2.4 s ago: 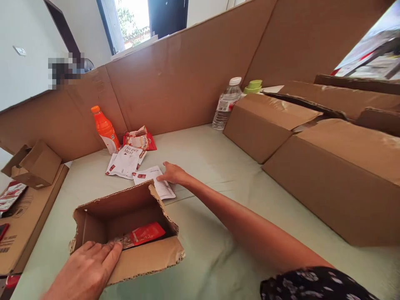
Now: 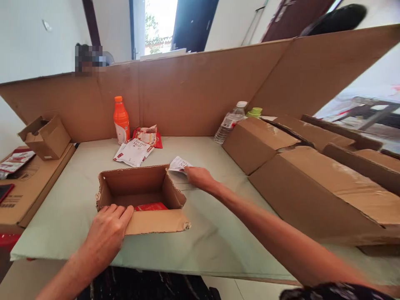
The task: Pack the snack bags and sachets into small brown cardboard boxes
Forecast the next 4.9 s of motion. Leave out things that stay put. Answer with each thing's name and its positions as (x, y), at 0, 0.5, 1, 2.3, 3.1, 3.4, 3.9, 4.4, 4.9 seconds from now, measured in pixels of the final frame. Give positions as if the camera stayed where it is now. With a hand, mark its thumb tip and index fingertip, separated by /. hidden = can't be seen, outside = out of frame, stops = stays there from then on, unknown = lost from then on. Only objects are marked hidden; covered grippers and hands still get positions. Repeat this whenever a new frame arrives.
small brown cardboard box with torn edges: (141, 200) (145, 205) (138, 206) (140, 203) (143, 205) (142, 204) (136, 198) (141, 196) (139, 192)
white sachet with red label: (179, 165) (151, 184) (135, 204) (136, 204) (136, 204) (136, 204) (136, 204) hidden hidden
white printed sachet: (135, 152) (135, 152) (135, 152) (131, 155) (133, 192) (130, 201) (133, 194) hidden hidden
left hand: (116, 219)/(131, 210) (122, 220)/(132, 214) (114, 228)/(130, 212) (121, 220)/(130, 212) (119, 231)/(131, 219) (119, 228)/(130, 217) (112, 216)/(102, 192) (109, 198)/(104, 180) (110, 196)/(117, 185)
right hand: (185, 174)/(186, 172) (160, 184)/(159, 192) (142, 204)/(136, 203) (131, 154)/(133, 151) (156, 190)/(149, 197) (147, 198)/(142, 201) (176, 202)/(159, 192) (167, 197)/(155, 178) (165, 215)/(151, 190)

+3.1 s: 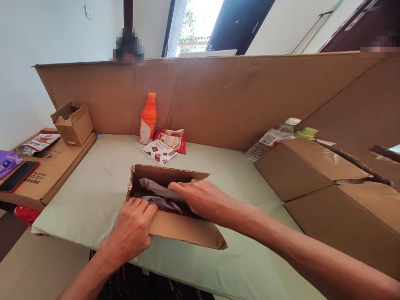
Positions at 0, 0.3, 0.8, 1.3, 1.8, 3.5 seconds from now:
small brown cardboard box with torn edges: (172, 207) (171, 207) (179, 196) (194, 191) (191, 183) (285, 154)
white printed sachet: (159, 191) (153, 199) (165, 194) hidden hidden hidden
left hand: (141, 227)/(154, 217) (141, 224)/(154, 216) (139, 211)/(132, 185) (136, 192)/(133, 173) (135, 190)/(142, 181) (200, 261)/(205, 249)
right hand: (187, 194)/(176, 199) (173, 200)/(166, 202) (219, 212)/(191, 196) (201, 204)/(188, 181) (191, 221)/(179, 193) unknown

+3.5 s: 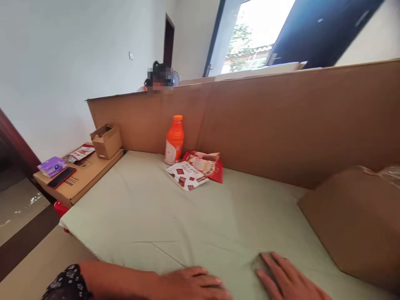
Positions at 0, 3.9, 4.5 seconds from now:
small brown cardboard box with notched flaps: (107, 141) (107, 141) (185, 226)
left hand: outside (132, 190)/(135, 185) (158, 197)/(171, 197)

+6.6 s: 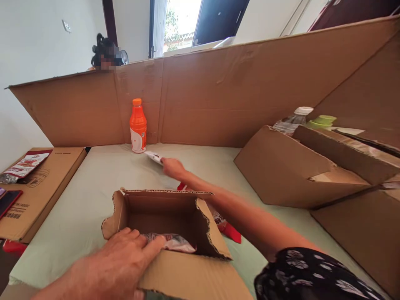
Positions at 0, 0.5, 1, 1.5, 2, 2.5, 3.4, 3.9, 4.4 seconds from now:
small brown cardboard box with notched flaps: (169, 242) (171, 235) (167, 228) (153, 227) (165, 229) (170, 233) (169, 219) (169, 225) (167, 214)
white sachet with brown squares: (155, 157) (163, 212) (168, 235) (166, 235) (166, 235) (166, 235) (166, 235) hidden hidden
red snack bag with food picture: (223, 223) (223, 223) (223, 223) (208, 201) outside (149, 214) (168, 230) hidden hidden
left hand: (138, 294)/(163, 244) (139, 288)/(153, 256) (139, 279)/(158, 243) (131, 274)/(156, 235) (141, 278)/(153, 252) (147, 278)/(151, 254) (131, 250)/(123, 220) (128, 220)/(138, 211) unknown
right hand: (157, 166)/(159, 163) (204, 226)/(177, 217) (180, 231)/(163, 229) (207, 203)/(207, 197) (268, 205)/(312, 212) (172, 221)/(169, 221) (191, 184)/(182, 182) (204, 265)/(187, 221) (213, 258)/(200, 221)

